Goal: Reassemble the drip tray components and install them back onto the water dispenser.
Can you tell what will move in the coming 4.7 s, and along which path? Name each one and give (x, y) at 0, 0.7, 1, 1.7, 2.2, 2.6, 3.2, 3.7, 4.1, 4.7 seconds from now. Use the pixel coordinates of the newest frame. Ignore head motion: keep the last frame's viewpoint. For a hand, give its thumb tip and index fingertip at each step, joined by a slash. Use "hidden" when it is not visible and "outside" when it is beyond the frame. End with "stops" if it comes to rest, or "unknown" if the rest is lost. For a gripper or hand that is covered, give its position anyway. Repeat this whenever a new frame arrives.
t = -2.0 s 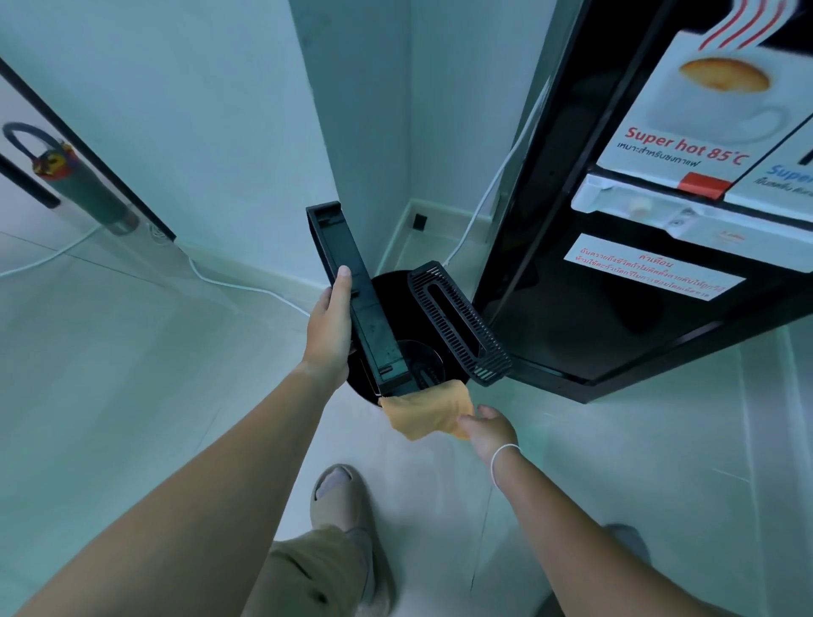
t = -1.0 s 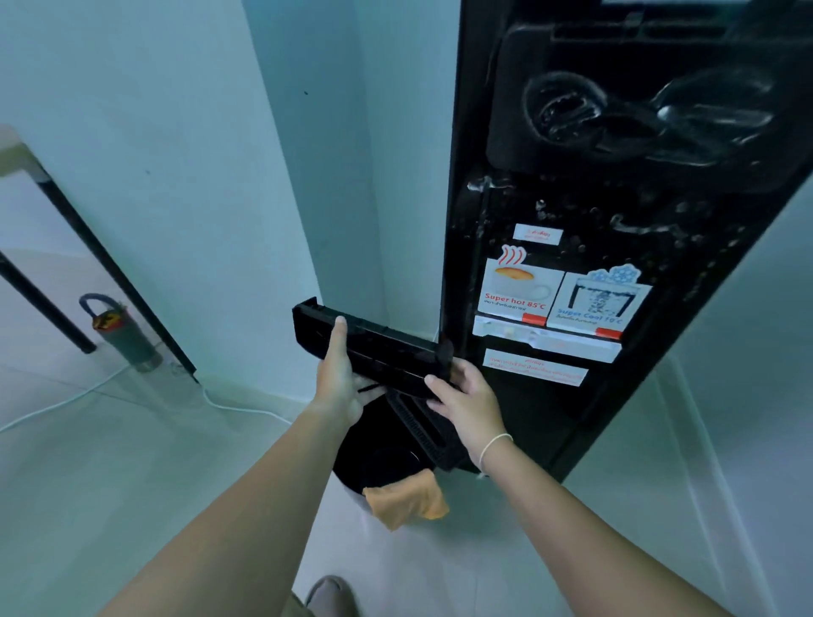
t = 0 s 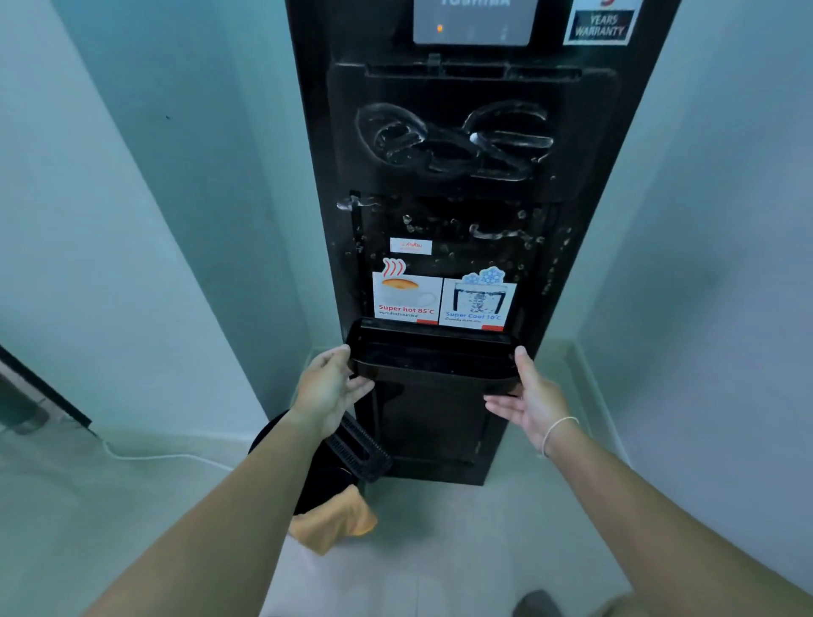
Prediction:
left hand: (349, 348)/(356, 353) (359, 349)/(364, 355) (361, 352)/(365, 355) (363, 350)/(363, 360) (356, 322)/(357, 334) (349, 282)/(345, 292) (300, 336)/(303, 339) (282, 415)/(282, 415) (305, 458)/(303, 458) (341, 456)/(339, 454)
right hand: (514, 347)/(503, 367) (513, 339)/(506, 362) (510, 341)/(505, 362) (511, 344)/(503, 367) (522, 334)/(523, 368) (530, 293)/(532, 325) (424, 337)/(432, 332) (355, 434)/(364, 423) (363, 484)/(371, 477) (376, 468)/(382, 478)

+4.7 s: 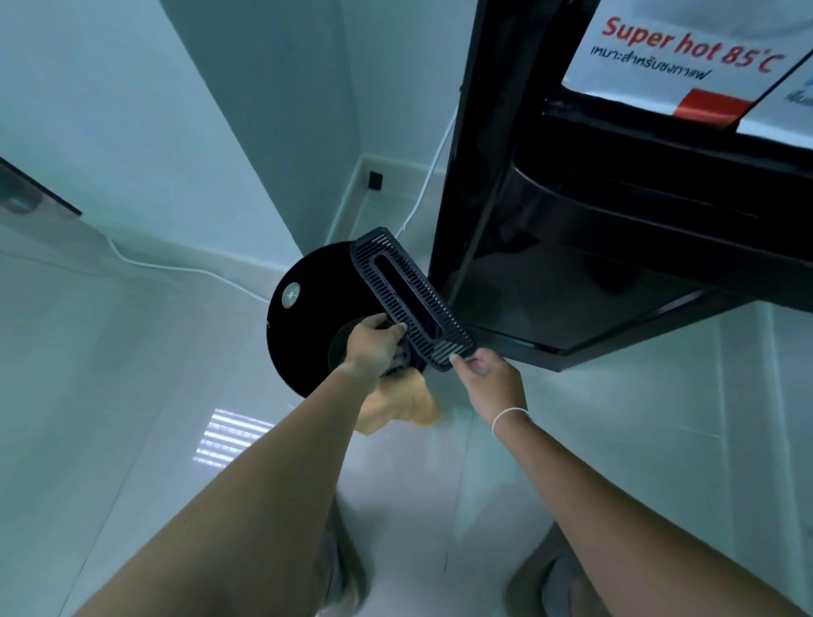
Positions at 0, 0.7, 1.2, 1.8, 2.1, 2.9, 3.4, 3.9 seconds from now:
black slotted drip tray grille: (412, 299) (323, 292) (348, 278) (284, 324) (281, 322) (233, 240) (292, 245) (243, 244)
orange rag: (399, 401) (387, 397) (395, 221) (320, 226) (293, 269) (307, 334) (282, 308) (265, 332)
left hand: (402, 325)/(397, 318) (310, 304)/(311, 295) (317, 295)/(350, 278) (248, 315)/(296, 292) (246, 313)/(296, 291) (209, 260)/(241, 235) (254, 270)/(316, 310) (226, 240)/(295, 278)
right hand: (453, 354)/(459, 367) (407, 378)/(414, 385) (381, 256)/(386, 232) (330, 266)/(304, 239) (310, 308)/(281, 290) (312, 360)/(291, 357) (295, 340)/(269, 321) (280, 373)/(261, 366)

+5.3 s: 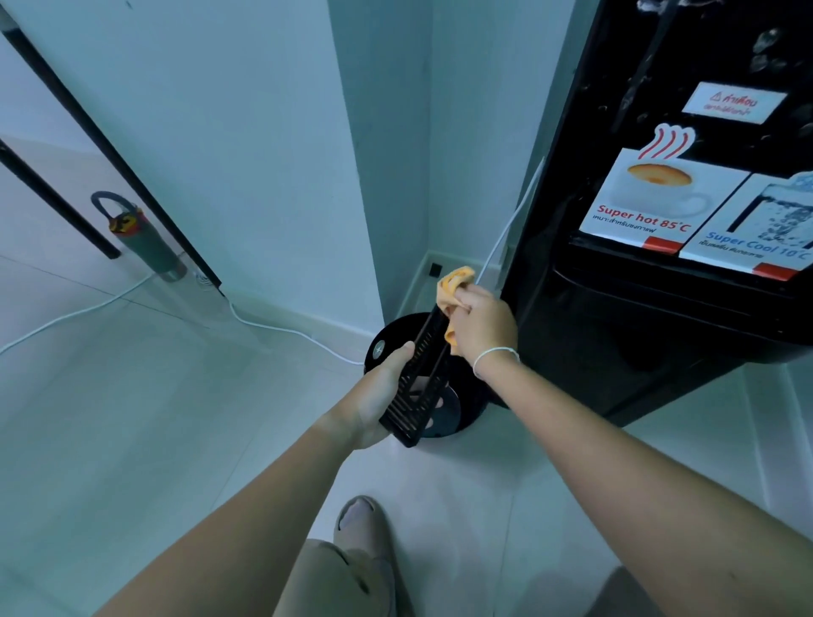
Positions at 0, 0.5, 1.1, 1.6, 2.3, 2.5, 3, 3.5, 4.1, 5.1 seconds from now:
black slotted drip tray grille: (424, 369) (393, 304) (390, 326) (396, 345) (417, 346) (425, 345) (434, 338) (540, 302) (771, 370) (702, 295)
orange rag: (452, 294) (396, 363) (468, 441) (455, 426) (462, 431) stops
left hand: (413, 344)/(446, 367) (379, 303)/(410, 323) (369, 319)/(409, 332) (380, 334)/(410, 350) (400, 342)/(431, 350) (406, 336)/(434, 346) (400, 318)/(433, 334) (493, 269)/(530, 292) (608, 229)/(590, 231) (577, 256)/(563, 251)
right hand: (468, 307)/(446, 300) (410, 386)/(390, 385) (470, 429)/(464, 405) (464, 412)/(462, 402) (508, 424)/(516, 415) (499, 396)/(500, 385) (498, 320)/(505, 303) (591, 290)/(572, 290) (801, 307)/(738, 290) outside

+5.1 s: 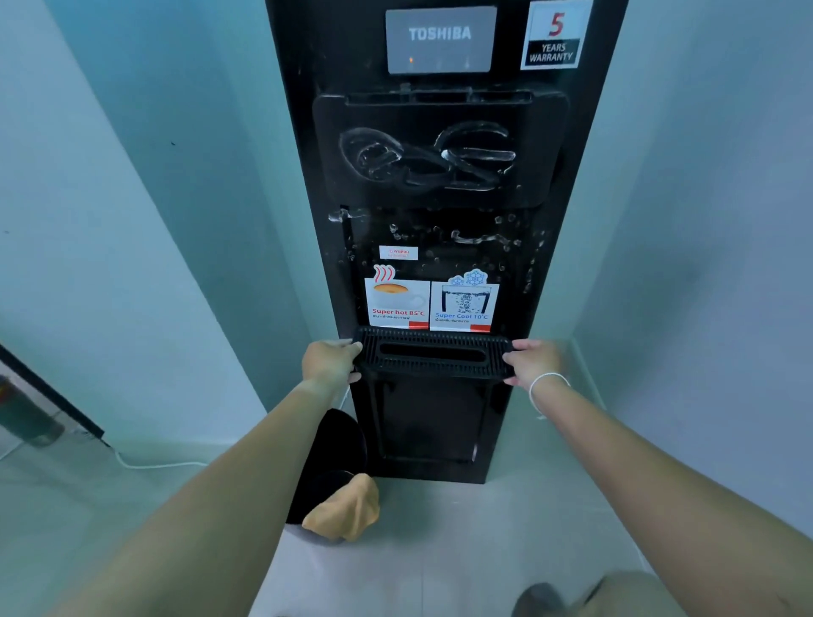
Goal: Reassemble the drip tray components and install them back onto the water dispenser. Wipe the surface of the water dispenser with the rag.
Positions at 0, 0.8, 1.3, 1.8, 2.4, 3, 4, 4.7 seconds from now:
orange rag: (344, 509) (344, 509) (344, 509) (344, 509) (344, 509) (346, 497) (428, 389) (449, 368)
left hand: (357, 345)/(354, 342) (363, 342)/(360, 339) (366, 344)/(366, 349) (335, 400)/(330, 412) (314, 489)/(318, 484) (328, 483)/(341, 466) (365, 399)/(354, 410) (341, 285)/(341, 291)
right hand: (505, 358)/(507, 345) (493, 349)/(498, 348) (493, 351)/(495, 350) (476, 409)/(470, 423) (374, 488)/(378, 473) (363, 486)/(368, 486) (485, 290)/(471, 302) (555, 293)/(565, 290)

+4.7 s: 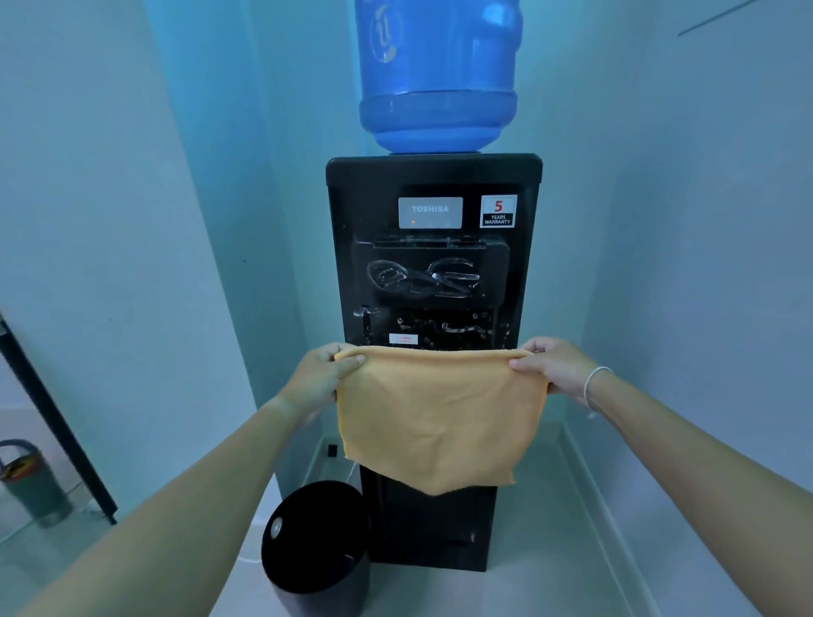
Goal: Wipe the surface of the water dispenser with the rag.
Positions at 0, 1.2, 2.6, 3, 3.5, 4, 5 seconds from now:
orange rag: (438, 415) (424, 268) (408, 269) (423, 271) (419, 314) (415, 314) (370, 260)
left hand: (366, 357)/(365, 362) (376, 244)/(378, 226) (381, 252)/(378, 233) (384, 258)/(390, 242) (381, 318)/(382, 290) (385, 323)/(381, 293) (358, 250)/(356, 219)
right hand: (509, 365)/(514, 362) (464, 241)/(471, 225) (429, 247)/(433, 224) (469, 268)/(466, 238) (449, 317)/(455, 280) (449, 317)/(461, 284) (375, 241)/(388, 231)

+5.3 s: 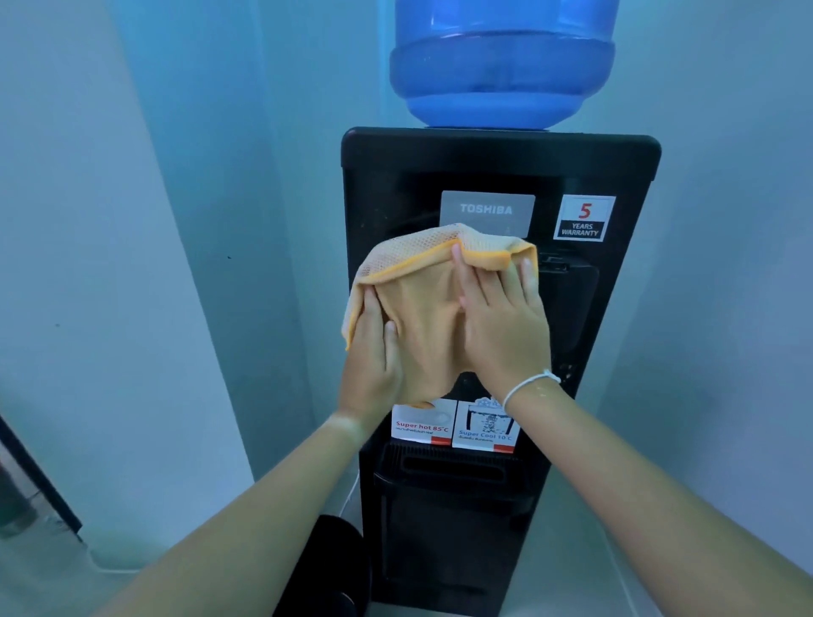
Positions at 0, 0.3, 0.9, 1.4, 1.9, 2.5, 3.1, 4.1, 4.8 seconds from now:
orange rag: (429, 308) (481, 323) (469, 382) (398, 348) (399, 365) (395, 374) (425, 425) (484, 424) (525, 390)
left hand: (390, 319)/(371, 276) (438, 332)/(424, 289) (430, 384)/(424, 361) (383, 368)/(383, 354) (389, 386)/(387, 355) (398, 418)/(397, 387) (432, 459)/(428, 439) (465, 441)/(450, 449) (498, 402)/(482, 415)
right hand: (471, 295)/(464, 248) (540, 328)/(557, 276) (504, 386)/(534, 353) (402, 376)/(413, 339) (405, 383)/(411, 351) (397, 395)/(395, 375) (445, 449)/(452, 436) (519, 456)/(547, 421) (564, 390)/(582, 358)

